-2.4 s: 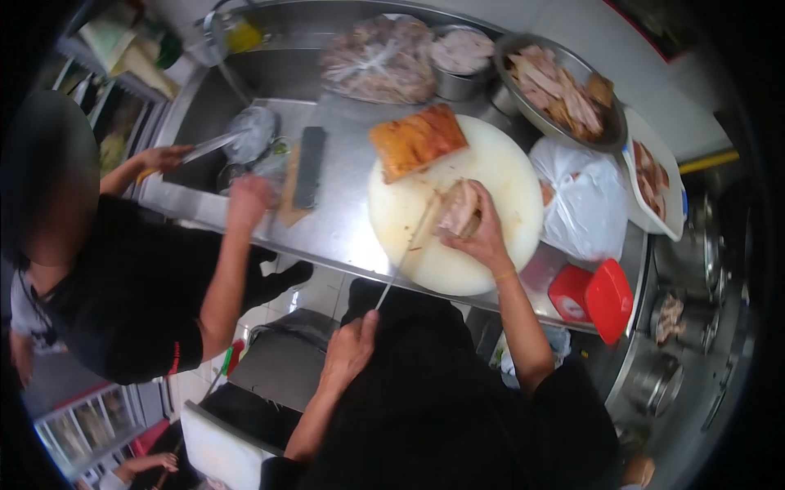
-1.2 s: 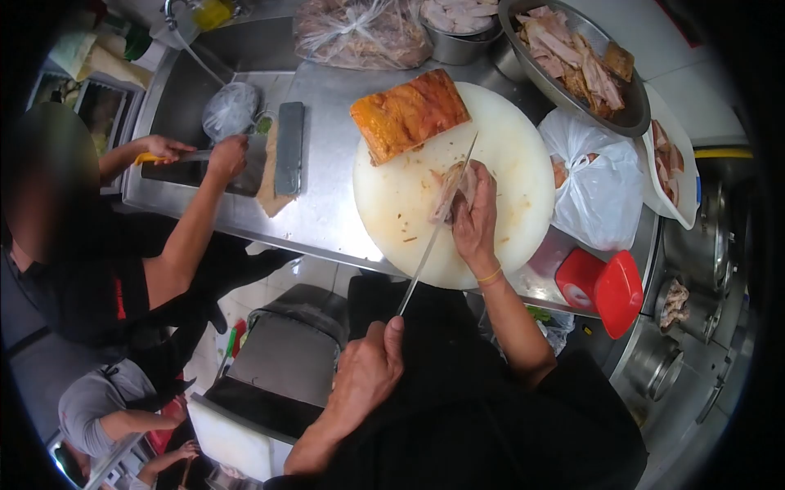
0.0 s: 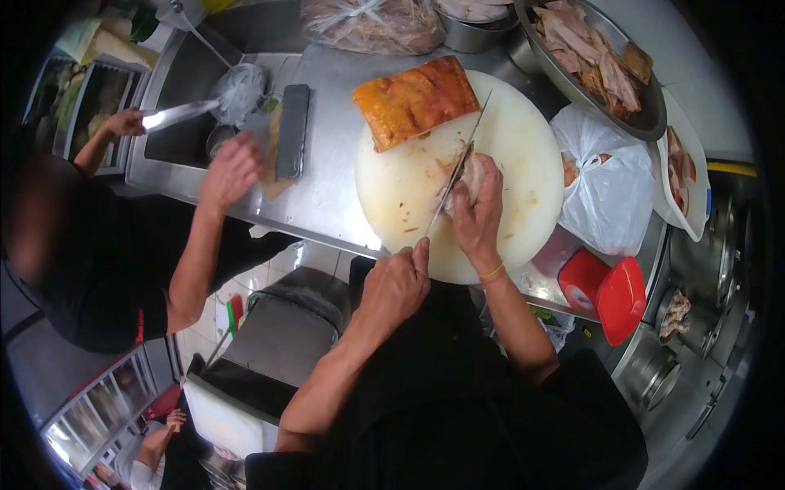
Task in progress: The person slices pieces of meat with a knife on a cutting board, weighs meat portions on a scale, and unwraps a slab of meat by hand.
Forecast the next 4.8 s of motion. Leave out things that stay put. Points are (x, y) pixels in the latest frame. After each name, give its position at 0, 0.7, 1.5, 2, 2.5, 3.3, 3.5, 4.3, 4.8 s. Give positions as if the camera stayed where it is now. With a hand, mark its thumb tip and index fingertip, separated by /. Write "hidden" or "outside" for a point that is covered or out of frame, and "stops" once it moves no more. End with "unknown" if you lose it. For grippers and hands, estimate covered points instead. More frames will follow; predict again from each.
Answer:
long knife with yellow handle: (442, 206) (425, 234) (408, 233) (375, 223) (341, 220) (370, 229) (376, 225) (401, 190) (355, 201)
small chunk of roast pork: (466, 184) (466, 182) (508, 185) (508, 188) (508, 188) (499, 199) (504, 185) (666, 226) (676, 142)
thin pink pork slice: hidden hidden (411, 191) (413, 190) (428, 180) (629, 94) stops
left hand: (423, 243)/(414, 270) (397, 289)/(389, 316) (368, 295)/(363, 316) (331, 305)/(338, 317) (313, 289)/(328, 311) (333, 302)/(335, 320) (337, 298)/(338, 317) (357, 212)/(354, 232) (330, 163)/(327, 166)
right hand: (459, 186)/(480, 156) (466, 186)/(480, 156) (480, 208)/(528, 172) (398, 205)/(413, 171) (427, 195)/(425, 177) (509, 216)/(496, 185) (502, 201)/(505, 167) (641, 238)/(667, 212) (672, 133)/(676, 136)

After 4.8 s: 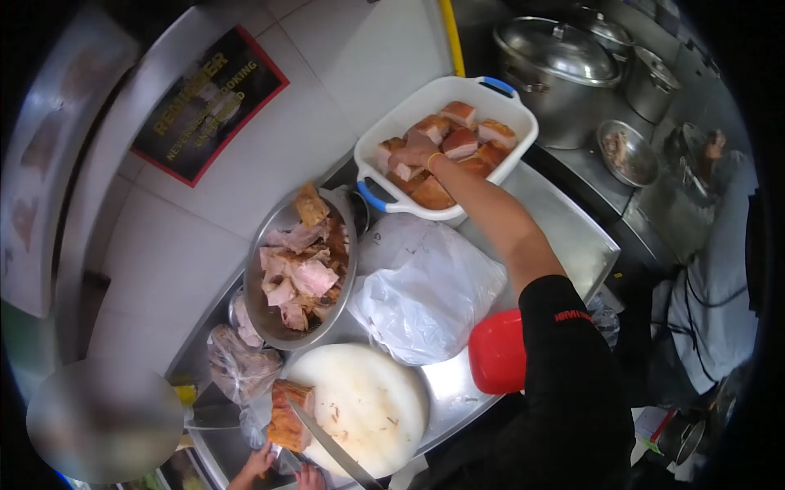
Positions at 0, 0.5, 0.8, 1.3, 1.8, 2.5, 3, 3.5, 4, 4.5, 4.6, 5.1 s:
long knife with yellow handle: (341, 457) (352, 459) (348, 460) outside outside (326, 484) (326, 479) (327, 480) (315, 449) (344, 462) stops
slab of roast pork belly: (290, 415) (290, 415) (290, 415) (291, 424) (329, 411) (331, 437) (337, 430) stops
left hand: (308, 455)/(311, 455) (309, 472)/(316, 469) outside outside outside outside outside outside (326, 476)/(348, 484) outside outside outside
right hand: (392, 167)/(408, 141) (384, 118)/(391, 111) (278, 234)/(259, 202) (308, 421)/(266, 413) (344, 423)/(316, 399) (333, 448)/(307, 435) (333, 443)/(311, 431) stops

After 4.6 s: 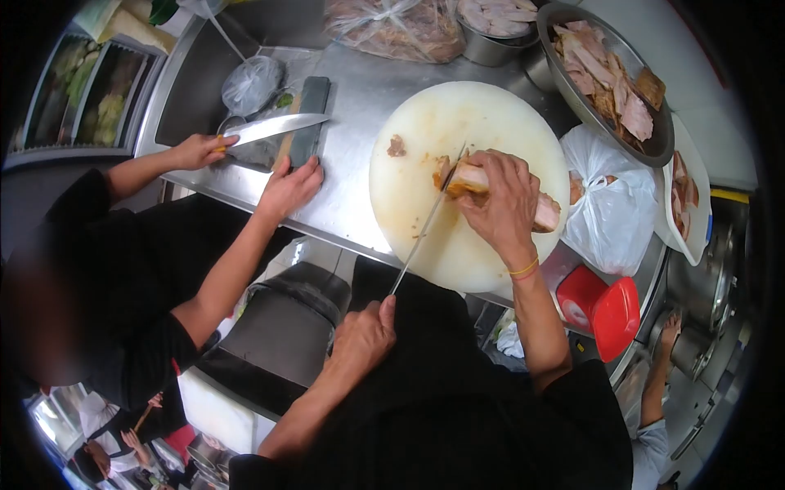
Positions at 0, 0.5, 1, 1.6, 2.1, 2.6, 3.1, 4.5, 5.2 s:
long knife with yellow handle: (421, 235) (421, 230) (406, 227) (357, 222) (398, 195) (415, 203) (390, 205) (409, 287) hidden
slab of roast pork belly: (500, 196) (502, 198) (517, 162) (524, 162) stops
browned pork trimming strip: hidden (420, 159) (420, 159) (420, 171) (466, 204) (623, 102) hidden hidden hidden
left hand: (389, 296)/(381, 315) (391, 287)/(380, 307) (375, 290)/(372, 309) (334, 291)/(359, 319) (367, 275)/(384, 303) (382, 266)/(403, 299) (362, 278)/(393, 306) (383, 325)/(385, 333) (385, 309)/(383, 318)
right hand: (467, 197)/(474, 161) (469, 195)/(476, 161) (511, 138)/(518, 121) (406, 181)/(408, 173) (468, 167)/(471, 160) (618, 107)/(621, 95) (508, 191)/(501, 188) (495, 225)/(494, 217) (524, 291)/(526, 295)

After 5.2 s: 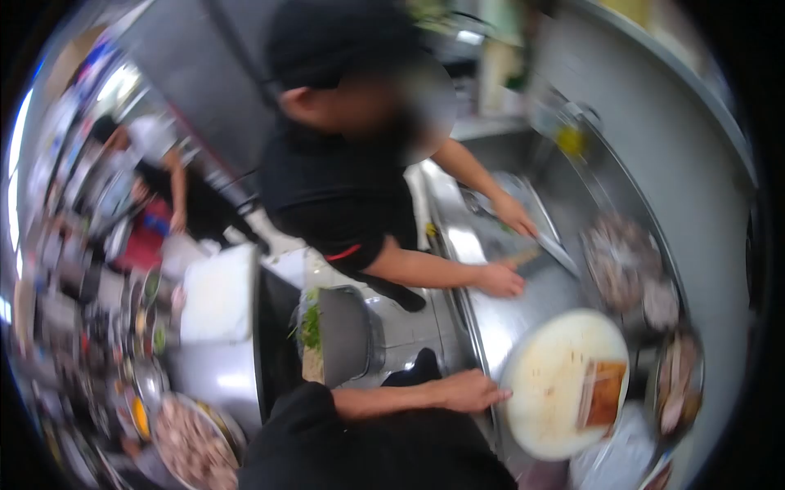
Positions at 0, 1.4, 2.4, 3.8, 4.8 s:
long knife with yellow handle: hidden (548, 363) (523, 351) (553, 384) (573, 374)
slab of roast pork belly: (601, 394) (601, 394) (578, 385) (571, 406) (572, 406)
left hand: (508, 392)/(482, 399) (507, 366)/(479, 379) (478, 365)/(454, 376) (514, 395)/(483, 399) (548, 379)/(519, 389)
right hand: (510, 478)/(506, 483) (561, 465)/(579, 464) (563, 387)/(592, 368) (558, 389)/(584, 378) (557, 388)/(582, 376)

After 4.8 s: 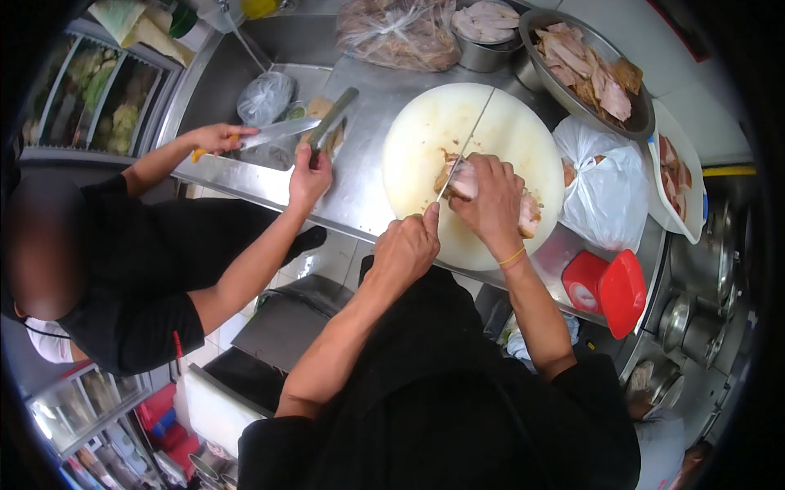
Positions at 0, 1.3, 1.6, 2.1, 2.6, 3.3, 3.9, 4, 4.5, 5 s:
long knife with yellow handle: (454, 171) (422, 219) (406, 211) (365, 205) (375, 214) (408, 206) (471, 224) (471, 223) (468, 227) (484, 202)
slab of roast pork belly: (493, 196) (494, 187) (501, 175) (506, 170) (506, 170) (502, 180) (482, 203) stops
pink fatty pork strip: hidden (420, 158) (420, 158) (413, 156) (584, 53) hidden hidden hidden hidden hidden
left hand: (433, 207)/(420, 241) (395, 269)/(382, 298) (376, 274)/(374, 296) (348, 277)/(361, 304) (351, 280)/(362, 309) (374, 267)/(370, 297) (431, 275)/(409, 300) (432, 274)/(410, 299) (429, 277)/(407, 301) (452, 243)/(429, 269)
right hand: (458, 197)/(468, 161) (477, 169)/(485, 145) (475, 148)/(481, 128) (412, 176)/(415, 150) (575, 72)/(585, 51) (494, 207)/(511, 155) (525, 194)/(519, 183) (518, 195)/(512, 185) (505, 205)/(508, 186) (502, 205)/(504, 186)

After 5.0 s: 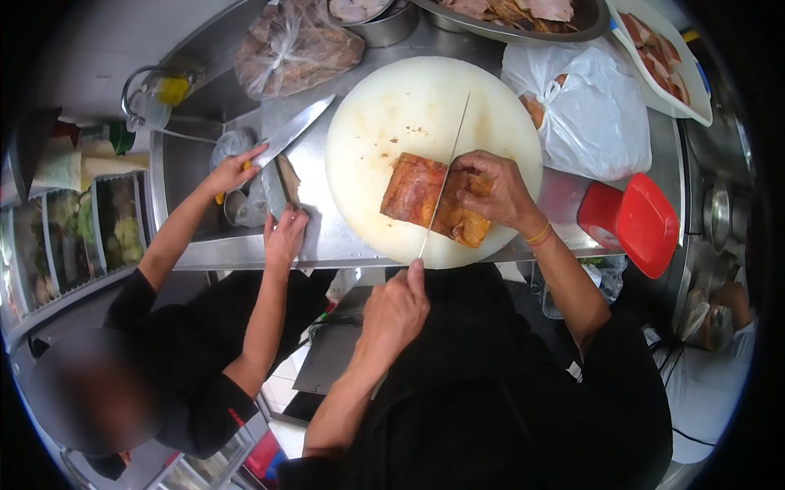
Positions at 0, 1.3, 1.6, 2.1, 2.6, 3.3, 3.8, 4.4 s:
long knife with yellow handle: (439, 200) (435, 232) (436, 223) (432, 232) (431, 222) (420, 197) (394, 174) (377, 235)
slab of roast pork belly: (437, 200) (437, 219) (437, 219) (437, 219) (426, 231) (385, 193) stops
golden block of roast pork: hidden hidden hidden hidden hidden (446, 272) (459, 203) (652, 208)
left hand: (416, 263)/(409, 290) (423, 265)/(418, 287) (418, 267)/(416, 290) (421, 265)/(416, 293) (424, 275)/(415, 296) (397, 234)/(388, 258) (370, 224)/(372, 243) (361, 290)/(379, 312)
right hand: (461, 193)/(456, 170) (394, 131)/(389, 88) (400, 125)/(399, 87) (404, 128)/(399, 94) (410, 245)/(375, 203) (470, 279)/(440, 258) (460, 230)/(459, 186) (656, 211)/(653, 181)

